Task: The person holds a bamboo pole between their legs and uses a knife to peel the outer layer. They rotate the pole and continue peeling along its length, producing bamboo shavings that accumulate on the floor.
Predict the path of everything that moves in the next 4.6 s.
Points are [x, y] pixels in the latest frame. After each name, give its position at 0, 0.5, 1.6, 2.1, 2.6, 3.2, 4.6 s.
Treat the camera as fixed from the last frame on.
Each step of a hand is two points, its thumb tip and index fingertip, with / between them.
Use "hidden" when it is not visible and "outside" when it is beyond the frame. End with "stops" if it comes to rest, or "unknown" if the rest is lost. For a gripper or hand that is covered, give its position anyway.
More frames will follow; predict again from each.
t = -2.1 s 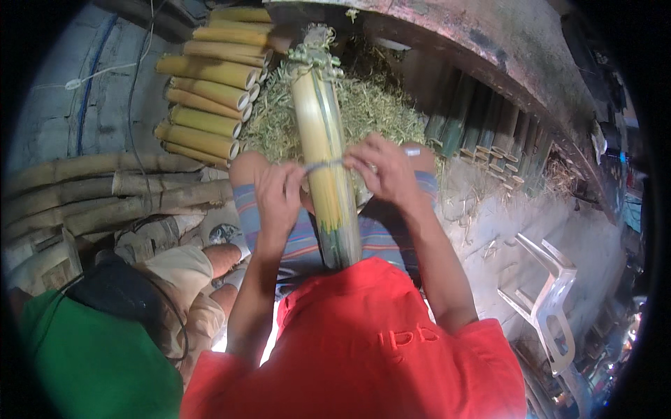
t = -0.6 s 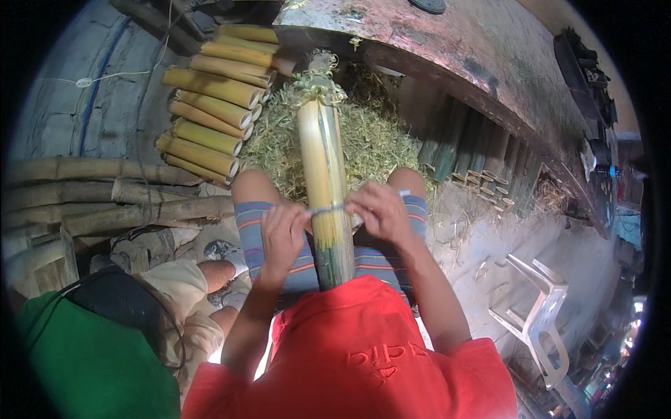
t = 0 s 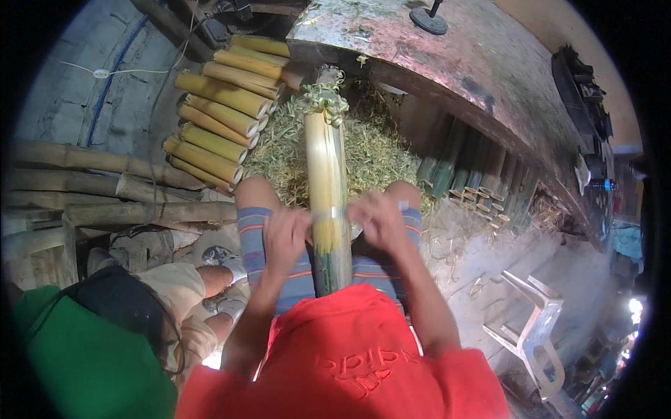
long narrow metal knife: [344, 212] [339, 111] [354, 229] [344, 166] [335, 100] [390, 65] [356, 215]
left hand: [305, 213]/[302, 211] [301, 117]/[298, 116] [319, 233]/[314, 230] [316, 170]/[307, 168] [293, 126]/[270, 111] [355, 234]/[322, 200] [317, 226]/[313, 221]
right hand: [352, 208]/[351, 202] [345, 114]/[345, 107] [365, 220]/[364, 217] [356, 163]/[356, 155] [348, 118]/[354, 100] [373, 75]/[369, 91] [359, 216]/[362, 207]

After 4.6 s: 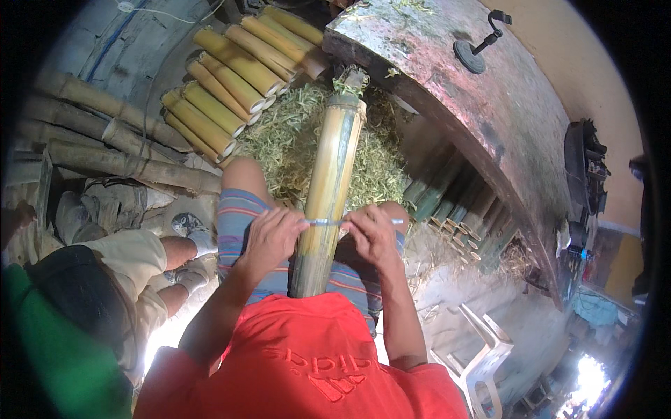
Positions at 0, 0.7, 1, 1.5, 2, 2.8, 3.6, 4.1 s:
long narrow metal knife: [342, 223] [338, 251] [356, 121] [345, 202] [342, 224] [350, 171] [359, 117] [358, 127]
left hand: [301, 225]/[298, 219] [297, 244]/[294, 238] [320, 128]/[317, 124] [311, 200]/[306, 196] [307, 217]/[302, 211] [314, 171]/[310, 167] [321, 121]/[318, 120] [319, 137]/[317, 135]
right hand: [344, 225]/[349, 217] [340, 247]/[345, 237] [362, 132]/[368, 122] [352, 201]/[360, 196] [346, 218]/[355, 209] [357, 172]/[365, 166] [361, 122]/[369, 118] [360, 136]/[366, 132]

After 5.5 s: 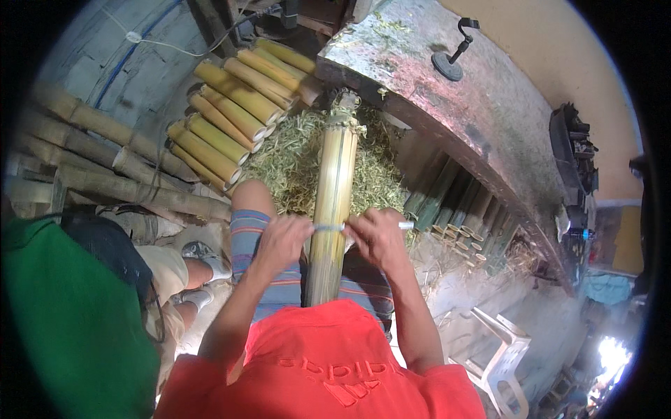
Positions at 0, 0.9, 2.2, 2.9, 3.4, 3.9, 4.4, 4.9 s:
long narrow metal knife: [347, 227] [341, 252] [349, 231] [348, 239] [347, 245] [354, 195] [353, 137] [353, 135]
left hand: [310, 229]/[309, 222] [309, 251]/[305, 248] [320, 225]/[311, 220] [318, 239]/[308, 235] [319, 242]/[310, 236] [319, 198]/[311, 194] [323, 140]/[315, 141] [321, 139]/[314, 140]
right hand: [346, 231]/[351, 222] [345, 250]/[347, 239] [355, 224]/[360, 219] [354, 236]/[357, 230] [351, 239]/[356, 232] [355, 195]/[363, 190] [354, 139]/[364, 138] [353, 141]/[364, 139]

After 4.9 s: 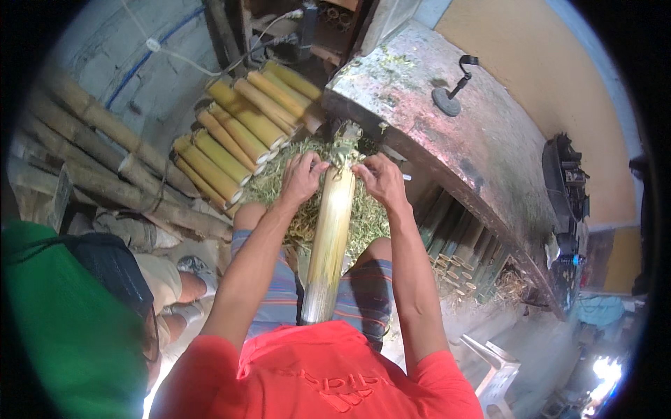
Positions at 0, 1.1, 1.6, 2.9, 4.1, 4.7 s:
partly peeled bamboo pole: [331, 237] [324, 234] [309, 229] [323, 193] [419, 239] [425, 248]
long narrow metal knife: [353, 166] [372, 226] [370, 223] [377, 240] [476, 272] [479, 268]
left hand: [323, 168]/[316, 169] [342, 159]/[332, 156] [283, 136]/[286, 146] [287, 34]/[303, 43] [312, 222]/[310, 187] [273, 207]/[285, 210]
right hand: [353, 172]/[363, 171] [372, 229]/[357, 235] [370, 223]/[355, 228] [363, 259]/[351, 243] [479, 275]/[474, 241] [476, 263]/[469, 231]

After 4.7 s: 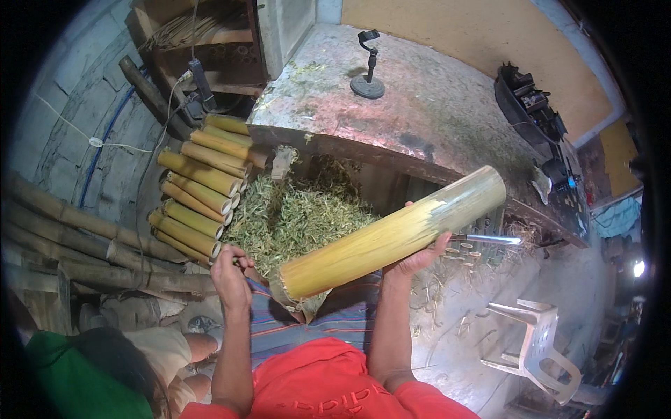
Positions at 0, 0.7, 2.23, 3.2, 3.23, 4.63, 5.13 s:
partly peeled bamboo pole: [390, 239] [298, 270] [299, 256] stops
long narrow metal knife: [456, 238] [320, 214] [336, 204] [298, 228] [299, 229] [292, 166] [305, 230]
left hand: [232, 251]/[244, 250] [315, 313]/[300, 292] [313, 292]/[296, 271] [315, 293]/[295, 274] [314, 293]/[295, 277] [268, 174]/[265, 177] [276, 237]/[275, 237]
right hand: [448, 234]/[433, 204] [300, 232]/[293, 242] [338, 222]/[334, 219] [320, 236]/[310, 228] [321, 236]/[309, 227] [310, 175]/[298, 166] [320, 230]/[308, 225]

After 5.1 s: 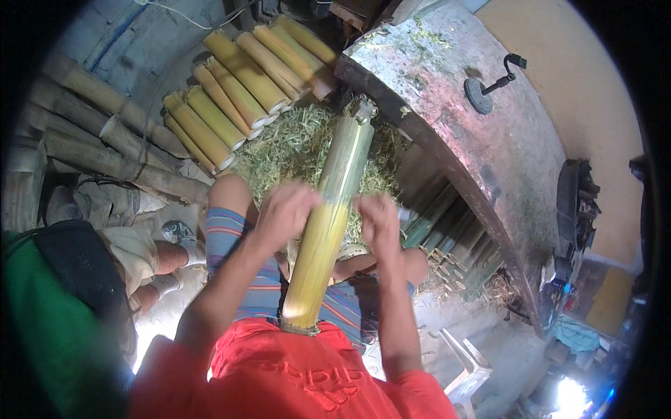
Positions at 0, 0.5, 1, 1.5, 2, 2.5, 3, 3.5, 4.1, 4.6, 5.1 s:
long narrow metal knife: [349, 202] [334, 262] [363, 147] [364, 131] [360, 167] [348, 214] [360, 161] [340, 252] [342, 239] [363, 141] [368, 125]
left hand: [316, 195]/[314, 193] [300, 250]/[299, 246] [332, 146]/[328, 141] [335, 132]/[330, 131] [335, 241]/[314, 206] [313, 227]/[312, 209] [334, 160]/[330, 156] [310, 246]/[308, 241] [316, 231]/[311, 225] [338, 143]/[334, 139] [344, 131]/[340, 127]
right hand: [363, 208]/[355, 198] [348, 260]/[342, 254] [372, 158]/[371, 151] [373, 147]/[373, 142] [374, 187]/[376, 180] [355, 225]/[352, 215] [372, 169]/[369, 161] [353, 248]/[348, 244] [356, 240]/[354, 235] [377, 153]/[376, 148] [382, 140]/[380, 135]

